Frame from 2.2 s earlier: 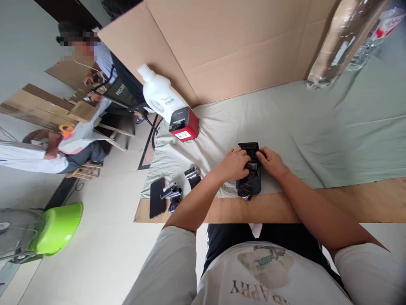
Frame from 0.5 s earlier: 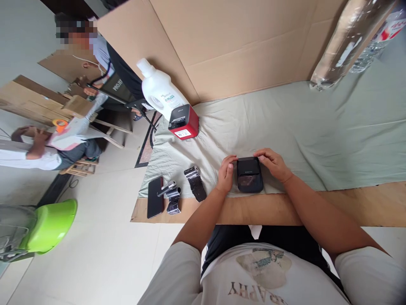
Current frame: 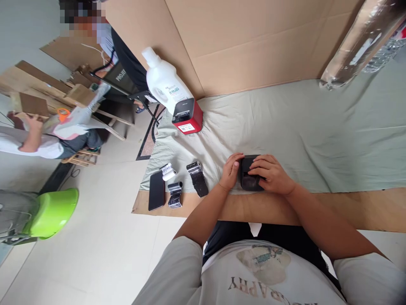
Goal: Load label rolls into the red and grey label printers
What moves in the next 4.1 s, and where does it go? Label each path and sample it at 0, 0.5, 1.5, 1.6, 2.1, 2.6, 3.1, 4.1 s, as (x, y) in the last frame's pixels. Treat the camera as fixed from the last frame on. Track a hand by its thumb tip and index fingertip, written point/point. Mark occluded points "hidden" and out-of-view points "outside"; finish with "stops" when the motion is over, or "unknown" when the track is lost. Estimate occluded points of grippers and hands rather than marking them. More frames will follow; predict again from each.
dark grey label printer: (251, 173) (253, 173) (252, 174) (253, 174) (250, 174) (256, 172) (315, 106) (346, 103)
left hand: (237, 162)/(245, 157) (245, 164)/(246, 157) (247, 166)/(248, 155) (245, 166)/(246, 155) (235, 159)/(243, 157) (240, 161)/(243, 158) (251, 174)/(254, 162) (198, 117)/(175, 107)
right hand: (252, 179)/(247, 176) (259, 171)/(252, 170) (251, 169)/(250, 154) (252, 167)/(251, 154) (239, 186)/(259, 159) (252, 187)/(266, 156) (303, 120)/(325, 100) (310, 169)/(316, 149)

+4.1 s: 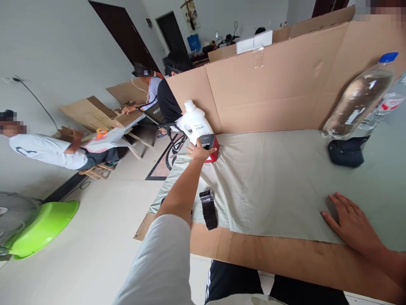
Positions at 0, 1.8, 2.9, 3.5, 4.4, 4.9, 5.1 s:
red label printer: (209, 148) (275, 206) (274, 205) (273, 205) (276, 200) (278, 202) (275, 204)
black label roll: hidden hidden hidden hidden (287, 219) (285, 219) (261, 260)
left hand: (217, 150)/(199, 140) (269, 234)/(257, 212) (260, 213)/(261, 185) (263, 211)/(255, 179) (271, 201)/(275, 199) (274, 206)/(276, 196) (243, 214)/(245, 201)

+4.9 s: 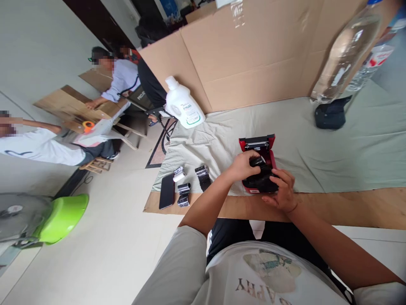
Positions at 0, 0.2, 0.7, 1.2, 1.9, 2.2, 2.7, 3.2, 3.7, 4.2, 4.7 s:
black label roll with long tail: (202, 175) (202, 175) (202, 175) (202, 175) (202, 175) (202, 175) (202, 175) (204, 175) (247, 179) (260, 173) (256, 173)
black label roll: (184, 193) (184, 193) (184, 193) (184, 193) (187, 188) (215, 193) (194, 189) stops
black label roll: (257, 168) (229, 182) (193, 188) (199, 182) stops
left hand: (259, 169)/(261, 160) (231, 177)/(232, 167) (194, 186)/(197, 179) (173, 179)/(176, 174) (186, 191)/(187, 180) (214, 194)/(216, 183) (192, 191)/(192, 184) (203, 172)/(208, 166) (241, 180)/(247, 173) (258, 171)/(262, 163) (248, 167)/(261, 166)
right hand: (263, 198)/(269, 179) (263, 199)/(269, 177) (260, 193)/(266, 177) (260, 192)/(266, 177) (260, 189)/(265, 178) (260, 188)/(264, 179) (260, 187)/(264, 179) (260, 188)/(264, 179) (258, 187)/(264, 178) (266, 188)/(258, 182) (264, 187)/(257, 183)

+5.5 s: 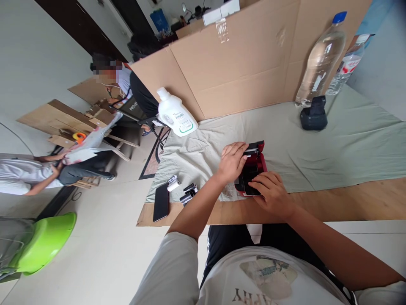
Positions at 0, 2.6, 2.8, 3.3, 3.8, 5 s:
dark grey label printer: (313, 118) (313, 118) (313, 118) (313, 118) (296, 119) (245, 158)
red label printer: (251, 168) (191, 134) stops
left hand: (246, 155)/(249, 145) (177, 134)/(177, 132) (207, 140)/(207, 140) (236, 157)/(238, 158) (240, 157)/(240, 157) (245, 159)/(240, 152)
right hand: (255, 190)/(249, 185) (240, 173)/(236, 168) (239, 174)/(236, 169) (290, 131)/(310, 120) (288, 128)/(308, 118) (247, 162)/(250, 149)

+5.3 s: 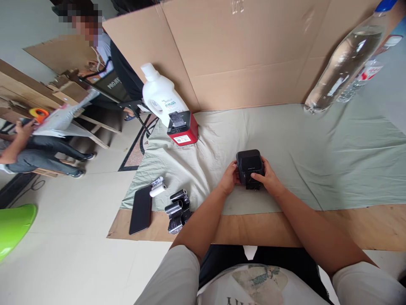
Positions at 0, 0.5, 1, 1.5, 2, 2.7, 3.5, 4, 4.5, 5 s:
dark grey label printer: (250, 168) (251, 169) (253, 170) (254, 172) (254, 177) (254, 177) (250, 179) stops
black label roll: hidden hidden hidden (255, 183) (255, 183) (251, 182) (206, 178) (173, 184) stops
black label roll: (180, 197) (180, 197) (180, 197) (180, 197) (180, 197) (180, 197) (180, 197) (180, 197) (194, 202) (202, 203)
left hand: (237, 162)/(242, 161) (239, 163)/(244, 164) (243, 165)/(243, 167) (243, 166)/(243, 169) (242, 176)/(244, 179) (250, 176)/(252, 174) (204, 174)/(207, 167) (170, 180)/(171, 173) (193, 196)/(198, 188) (199, 193)/(206, 184)
right hand: (251, 173)/(256, 154) (253, 171)/(255, 153) (254, 172)/(257, 154) (261, 167)/(259, 155) (266, 157)/(265, 169) (259, 159)/(259, 168) stops

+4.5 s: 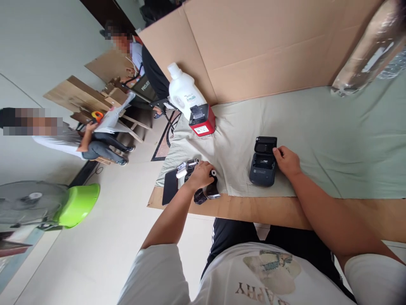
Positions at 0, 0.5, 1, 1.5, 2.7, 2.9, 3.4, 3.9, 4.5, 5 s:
dark grey label printer: (263, 164) (264, 164) (264, 164) (263, 163) (265, 164) (264, 164) (263, 168) (261, 170) (258, 170) (251, 161)
white label roll: (181, 170) (181, 170) (183, 173) (225, 184) (266, 163) (264, 163) hidden hidden hidden hidden
left hand: (211, 178)/(215, 172) (216, 176)/(222, 168) (182, 177)/(185, 170) (221, 185)/(229, 178) (263, 168)/(267, 160) (262, 171)/(260, 155) (262, 171)/(249, 155) (258, 171)/(247, 154) (251, 164)/(245, 156) (245, 159)/(238, 157)
right hand: (274, 146)/(274, 155) (273, 146)/(275, 155) (273, 146)/(276, 154) (273, 147)/(274, 154) (273, 147)/(272, 154) (275, 145)/(272, 148) (269, 151)/(270, 153) (260, 166)/(265, 156) (258, 164)/(262, 154) (251, 174)/(263, 147)

